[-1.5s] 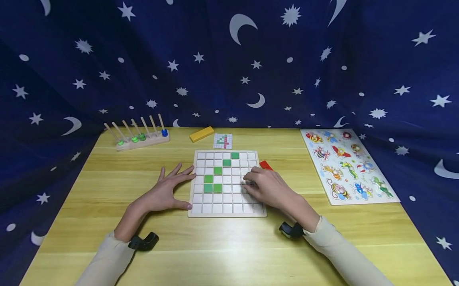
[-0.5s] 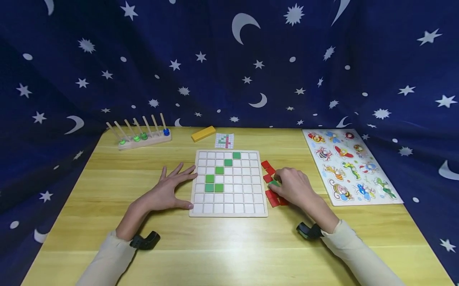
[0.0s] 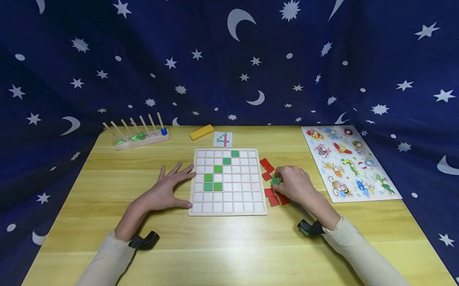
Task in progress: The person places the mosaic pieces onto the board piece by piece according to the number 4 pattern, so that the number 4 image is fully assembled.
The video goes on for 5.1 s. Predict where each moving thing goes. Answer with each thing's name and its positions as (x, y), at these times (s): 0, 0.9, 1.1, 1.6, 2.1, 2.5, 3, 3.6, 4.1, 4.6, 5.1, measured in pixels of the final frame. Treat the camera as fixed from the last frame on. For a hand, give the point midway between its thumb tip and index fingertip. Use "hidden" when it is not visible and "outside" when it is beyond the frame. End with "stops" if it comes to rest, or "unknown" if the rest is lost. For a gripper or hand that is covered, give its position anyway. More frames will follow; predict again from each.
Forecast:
green square tile: (275, 181) (253, 181) (246, 182) (233, 185) (227, 186) stops
red square tile: (265, 162) (265, 162) (265, 162) (265, 162) (265, 162) (265, 162) (265, 162) (264, 162) (264, 161) (263, 159) (256, 158)
right hand: (280, 183) (257, 184) (250, 185) (237, 188) (230, 189) (230, 189) (246, 177) (267, 164) (268, 162) (269, 161) (262, 159)

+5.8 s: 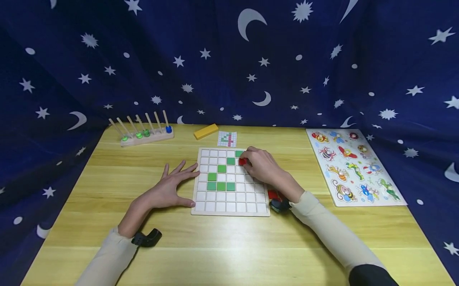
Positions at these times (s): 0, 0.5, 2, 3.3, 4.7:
red square tile: hidden hidden (275, 170) (256, 165) (240, 169)
right hand: (248, 162) (244, 163) (280, 167) (260, 167) (245, 172)

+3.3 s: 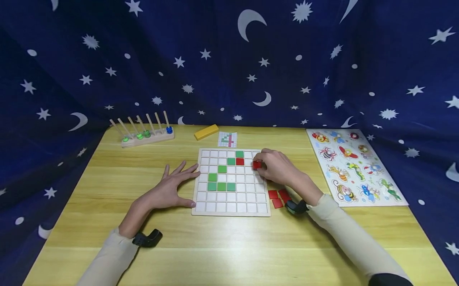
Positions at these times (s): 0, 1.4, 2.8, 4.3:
red square tile: (257, 165) (240, 169) stops
red square tile: hidden hidden (271, 177) (258, 173)
right hand: (261, 167) (245, 172) (277, 177) (263, 176)

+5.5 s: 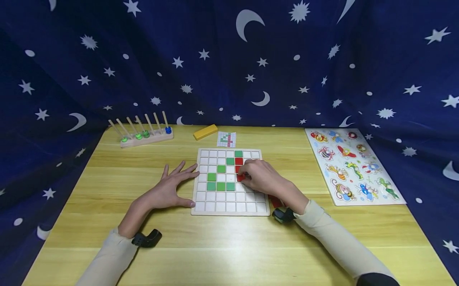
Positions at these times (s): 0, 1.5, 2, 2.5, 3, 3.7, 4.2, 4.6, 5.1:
red square tile: (272, 194) (272, 194) (272, 193) (272, 189) (273, 186) (260, 182) (247, 184) (242, 186) (239, 186)
right hand: (246, 180) (269, 182) (275, 189) (274, 189) (277, 190) (264, 186) (251, 187) (247, 188) (244, 189)

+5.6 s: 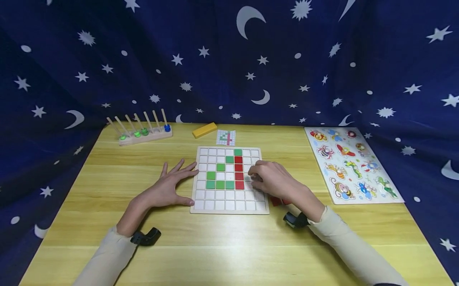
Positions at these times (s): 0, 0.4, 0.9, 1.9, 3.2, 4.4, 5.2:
red square tile: hidden hidden (283, 190) (277, 181) (244, 192) (240, 195) (240, 194)
right hand: (256, 182) (273, 183) (286, 189) (281, 184) (248, 195) (244, 198) (271, 194)

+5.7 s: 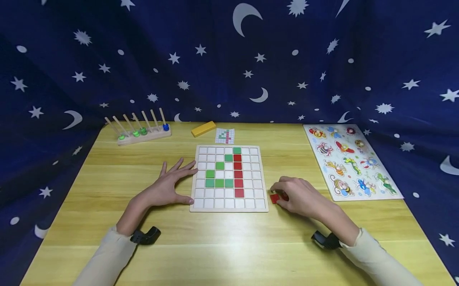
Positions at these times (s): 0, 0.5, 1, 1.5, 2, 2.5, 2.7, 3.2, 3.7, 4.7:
red square tile: (275, 199) (274, 196) (259, 194) (246, 198) (240, 202) stops
red square tile: (286, 196) (286, 196) (286, 196) (286, 196) (286, 196) (286, 196) (286, 196) (286, 197) (286, 197) (278, 191)
right hand: (280, 198) (279, 198) (264, 198) (251, 202) (245, 206) (243, 210) (244, 209) (267, 201) (288, 202) (282, 195)

